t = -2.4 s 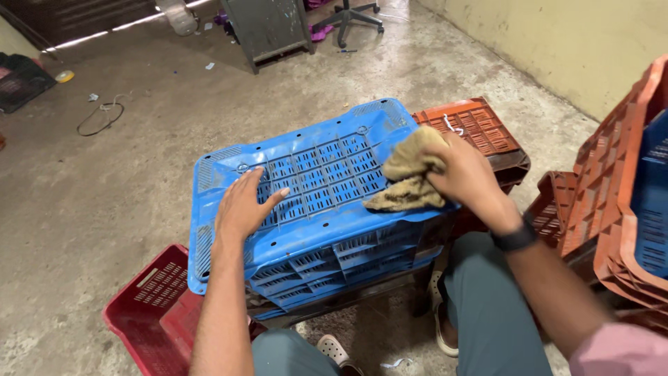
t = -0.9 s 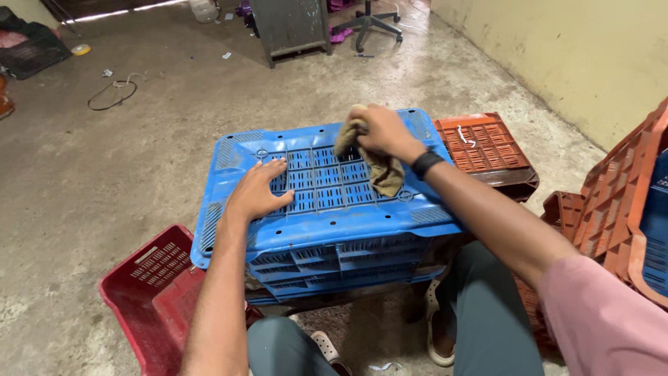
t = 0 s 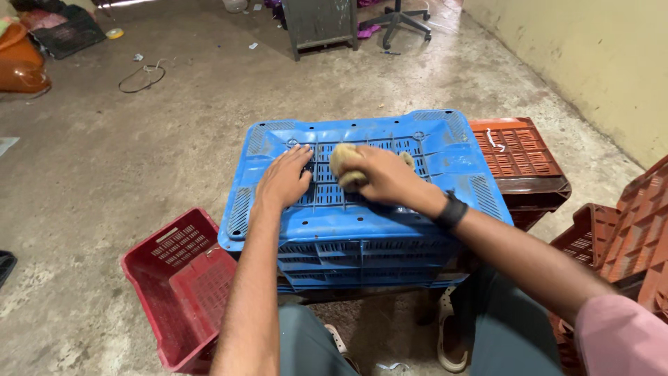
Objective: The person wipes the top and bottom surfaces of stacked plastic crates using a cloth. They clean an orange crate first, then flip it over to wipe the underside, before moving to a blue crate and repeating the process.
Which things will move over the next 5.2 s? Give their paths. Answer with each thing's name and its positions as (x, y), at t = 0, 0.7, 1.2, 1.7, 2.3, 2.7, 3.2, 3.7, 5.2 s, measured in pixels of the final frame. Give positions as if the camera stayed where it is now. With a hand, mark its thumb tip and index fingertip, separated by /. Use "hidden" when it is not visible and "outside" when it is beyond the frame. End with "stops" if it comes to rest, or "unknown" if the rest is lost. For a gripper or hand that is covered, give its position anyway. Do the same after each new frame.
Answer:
blue plastic crate: (360, 196) (378, 193) (369, 192) (362, 193) (357, 193) (360, 203) (360, 183) (366, 187) (362, 180)
tan cleaning cloth: (355, 167) (288, 134) (399, 199) (501, 191) (501, 201) (520, 136) (467, 71) (500, 72) (472, 129)
left hand: (306, 172)/(310, 150) (251, 137)/(229, 121) (222, 142)/(217, 129) (241, 134)/(240, 123) (226, 253)/(233, 235) (208, 211)/(221, 215) (204, 148)/(196, 177) (231, 141)/(220, 151) (411, 139)/(401, 111)
right hand: (352, 186)/(343, 173) (262, 158)/(251, 142) (409, 231)/(397, 216) (510, 218)/(521, 198) (547, 214)/(537, 194) (562, 134)/(550, 125) (488, 66)/(480, 71) (500, 78)/(512, 60) (489, 141)/(486, 108)

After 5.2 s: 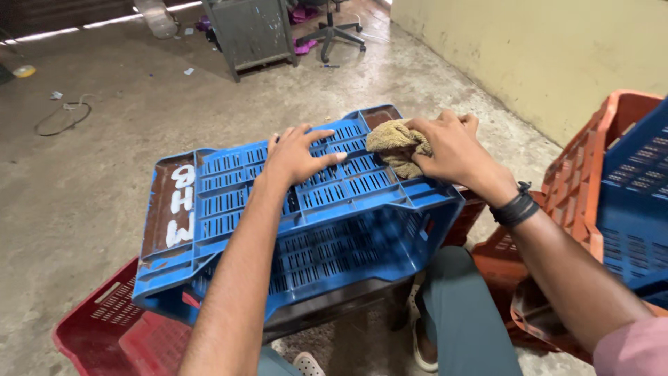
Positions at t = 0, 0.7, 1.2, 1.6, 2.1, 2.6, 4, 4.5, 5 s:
blue plastic crate: (301, 209) (301, 216) (299, 215) (295, 216) (296, 223) (297, 219) (303, 217) (299, 216) (305, 218)
tan cleaning cloth: (398, 146) (378, 109) (412, 159) (336, 169) (322, 130) (347, 184) (313, 199) (301, 142) (316, 201)
left hand: (343, 162)/(330, 134) (340, 164)/(330, 137) (340, 162)/(329, 136) (311, 136)/(295, 134) (303, 145)/(293, 135) (294, 153)/(291, 141) (291, 128)/(295, 140) (263, 114)/(275, 118) (264, 116)/(279, 125)
right hand: (415, 156)/(407, 125) (383, 113)/(387, 94) (416, 162)/(414, 144) (348, 178)/(337, 154) (332, 121)/(323, 103) (366, 198)/(350, 173) (326, 208)/(308, 196) (305, 131)/(294, 117) (332, 215)/(317, 187)

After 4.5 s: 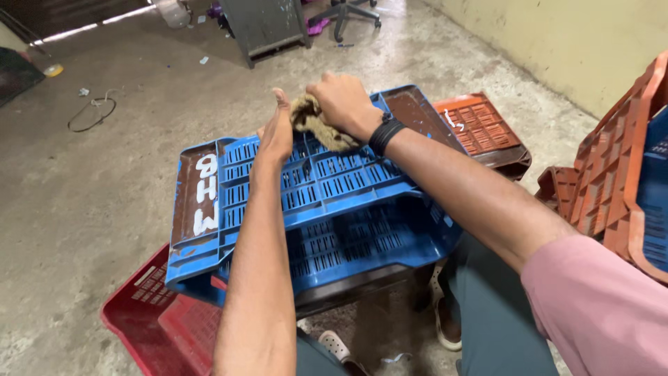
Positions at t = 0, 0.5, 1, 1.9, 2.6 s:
blue plastic crate: (318, 196) (324, 198) (321, 199) (329, 202) (336, 201)
tan cleaning cloth: (318, 123) (335, 178) (379, 130) (326, 189) (278, 137)
left hand: (281, 95)/(292, 100) (282, 97)/(296, 107) (298, 95)/(300, 109) (285, 101)/(292, 109) (245, 153)/(241, 144)
right hand: (322, 111)/(311, 98) (351, 192)/(336, 164) (386, 110)/(380, 95) (338, 200)/(323, 191) (280, 126)/(261, 111)

